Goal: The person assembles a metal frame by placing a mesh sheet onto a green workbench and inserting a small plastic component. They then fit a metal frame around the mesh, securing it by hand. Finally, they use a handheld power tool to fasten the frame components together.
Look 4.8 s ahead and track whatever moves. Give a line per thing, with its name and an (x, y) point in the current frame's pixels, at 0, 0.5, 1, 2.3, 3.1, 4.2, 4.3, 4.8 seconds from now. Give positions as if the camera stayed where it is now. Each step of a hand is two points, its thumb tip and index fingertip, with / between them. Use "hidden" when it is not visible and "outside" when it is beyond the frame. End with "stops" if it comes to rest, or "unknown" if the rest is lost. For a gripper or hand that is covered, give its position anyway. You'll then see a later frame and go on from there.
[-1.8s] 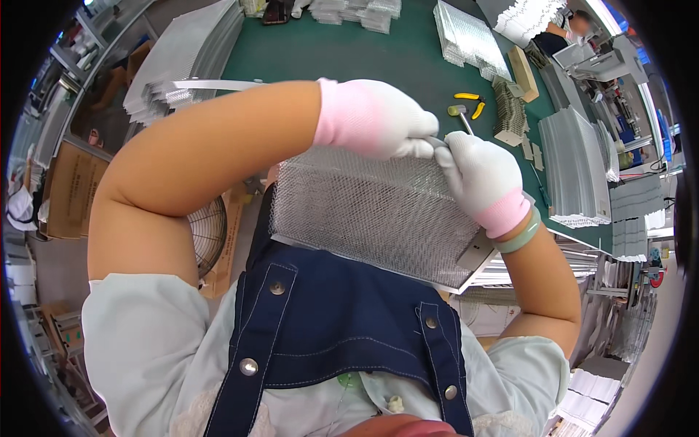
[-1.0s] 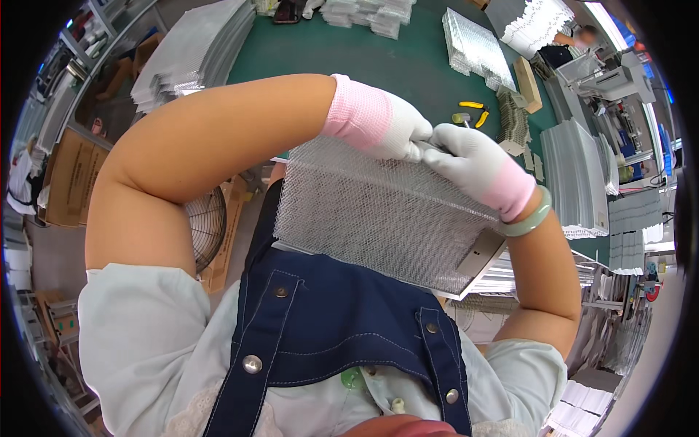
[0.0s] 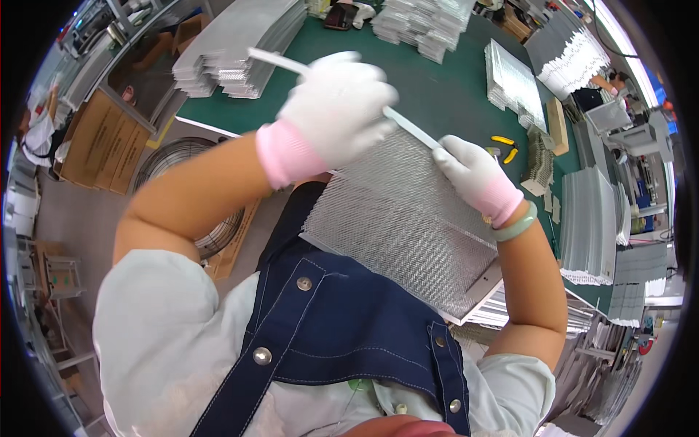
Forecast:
metal mesh filter with aluminium frame: (402, 219) (389, 209) (388, 206) (384, 209) (382, 210) (388, 211) (422, 207) (423, 102)
left hand: (391, 128)/(378, 108) (349, 156)/(337, 163) (348, 156)/(335, 160) (354, 149)/(346, 136) (347, 105)/(333, 90) (351, 155)/(342, 147) (330, 201)/(324, 178) (364, 29)/(366, 24)
right hand: (433, 152)/(441, 163) (420, 146)/(433, 158) (418, 146)/(433, 157) (387, 145)/(411, 149) (391, 140)/(402, 151) (401, 151)/(419, 154) (446, 142)/(456, 156) (480, 199)/(486, 184)

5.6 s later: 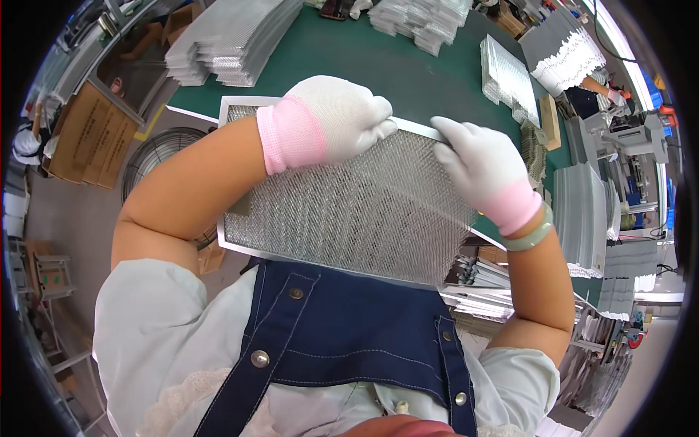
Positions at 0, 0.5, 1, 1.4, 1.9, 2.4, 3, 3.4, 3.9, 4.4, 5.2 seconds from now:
metal mesh filter with aluminium frame: (349, 194) (349, 196) (349, 196) (345, 198) (347, 203) (471, 104) (405, 243) (474, 120) (468, 99) (480, 90) (478, 82)
left hand: (385, 128)/(369, 119) (392, 136)/(371, 128) (396, 143)/(376, 129) (396, 144)/(373, 129) (396, 154)/(386, 141) (418, 117)/(424, 97) (372, 164)/(381, 154) (382, 140)/(381, 133) (465, 26)/(468, 25) (466, 26)/(461, 25) (470, 30)/(459, 29)
right hand: (439, 146)/(446, 130) (413, 144)/(433, 141) (423, 148)/(443, 151) (458, 156)/(469, 158) (461, 173)/(481, 132) (486, 156)/(492, 129) (440, 191)/(433, 177) (440, 178)/(443, 163) (435, 176)/(441, 159) (561, 103)/(561, 97) (550, 76)/(554, 47)

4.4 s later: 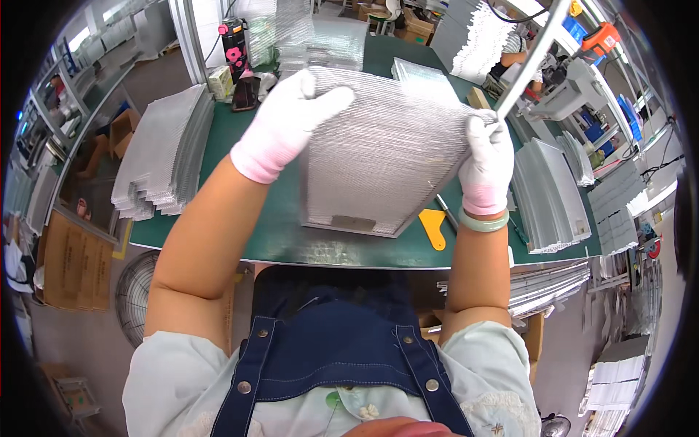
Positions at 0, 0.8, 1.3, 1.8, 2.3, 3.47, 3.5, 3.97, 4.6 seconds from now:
metal mesh filter with aluminium frame: (382, 155) (373, 156) (376, 232) (379, 226) (379, 225) (369, 242) (373, 242) (451, 177) (369, 131)
small black-handled hammer: (449, 214) (449, 214) (449, 214) (449, 214) (449, 214) (449, 214) (449, 214) (449, 214) (459, 199)
left hand: (345, 96)/(343, 92) (348, 102)/(341, 101) (369, 168)/(373, 160) (362, 157)/(351, 128) (369, 166)/(365, 135) (357, 197)/(346, 161) (356, 198)/(341, 161) (474, 178)/(482, 132) (429, 204)/(418, 174)
right hand: (473, 122)/(472, 114) (445, 110)/(440, 71) (429, 185)/(421, 163) (434, 185)/(426, 165) (437, 190)/(429, 168) (385, 188)/(393, 169) (386, 186)/(393, 168) (465, 197)/(461, 184) (456, 210)/(460, 202)

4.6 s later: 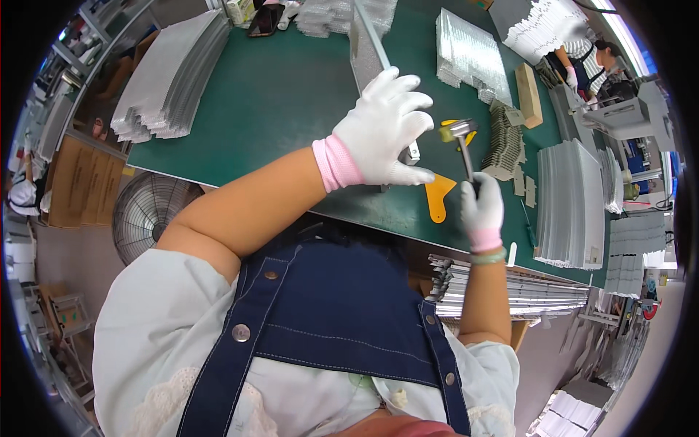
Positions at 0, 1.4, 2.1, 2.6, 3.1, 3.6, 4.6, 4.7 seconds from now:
metal mesh filter with aluminium frame: (371, 71) (391, 76) (403, 88) (400, 93) (404, 92) (409, 93) (324, 161) (326, 166)
small black-handled hammer: (471, 175) (457, 175) (460, 206) stops
orange power screwdriver with grey screw feeder: (631, 109) (631, 109) (611, 76) (607, 136) (563, 94) (560, 98) (598, 149) (601, 155)
left hand: (428, 171)/(421, 133) (435, 185)/(419, 162) (470, 190)/(444, 163) (468, 183)/(472, 161) (476, 180)/(475, 159) (478, 181)/(473, 161) (318, 106)/(310, 87) (314, 101)/(302, 90)

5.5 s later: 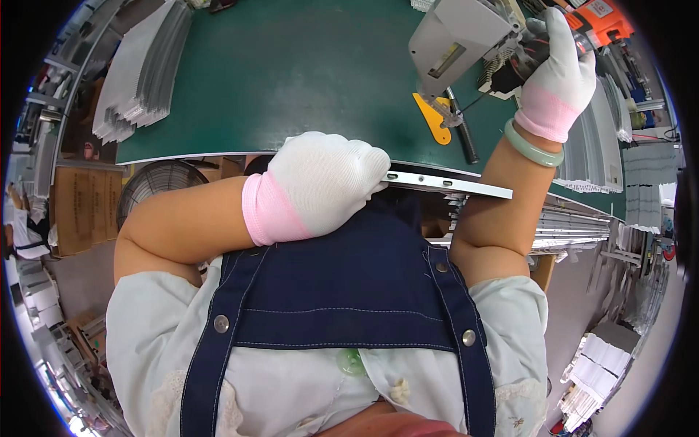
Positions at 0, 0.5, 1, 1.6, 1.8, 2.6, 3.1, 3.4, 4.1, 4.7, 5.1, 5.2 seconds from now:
metal mesh filter with aluminium frame: (406, 181) (418, 178) (435, 164) (433, 161) (437, 163) (431, 151) (527, 45) (616, 123) (599, 114) stops
orange power screwdriver with grey screw feeder: (508, 46) (515, 52) (569, 33) (523, 30) (525, 43) (568, 3) hidden hidden (534, 18) (484, 45) stops
left hand: (373, 187)/(361, 179) (383, 183)/(375, 172) (414, 140)/(401, 125) (416, 139)/(424, 118) (414, 144)/(439, 122) (369, 138)/(392, 124) (434, 179)/(492, 142) (398, 145)/(440, 105) (631, 69)/(622, 44) (471, 119)/(513, 70) (477, 119)/(516, 73) (477, 119)/(518, 75)

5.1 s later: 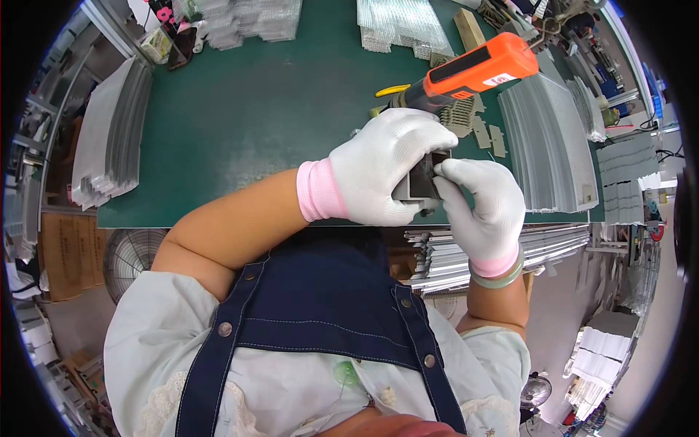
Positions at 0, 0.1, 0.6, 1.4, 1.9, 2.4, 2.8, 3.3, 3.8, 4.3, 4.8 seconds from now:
orange power screwdriver with grey screw feeder: (426, 104) (425, 104) (407, 84) (415, 92) (414, 93) (361, 45) (361, 66) (377, 84) (386, 91) (400, 78) (415, 107)
left hand: (414, 195)/(454, 144) (414, 195)/(456, 146) (387, 168)/(422, 118) (402, 179)/(436, 130) (402, 183)/(433, 134) (359, 123)/(379, 74) (349, 149)/(366, 103) (363, 168)/(384, 123) (369, 180)/(394, 136) (390, 164)/(415, 102) (404, 180)/(429, 144)
right hand: (445, 180)/(447, 168) (444, 187)/(441, 172) (489, 144)/(491, 139) (431, 168)/(437, 163) (424, 186)/(422, 170) (441, 116)/(440, 109) (440, 123)/(438, 111) (390, 166)/(387, 151) (397, 194)/(395, 159) (386, 158)/(385, 151) (405, 180)/(411, 176)

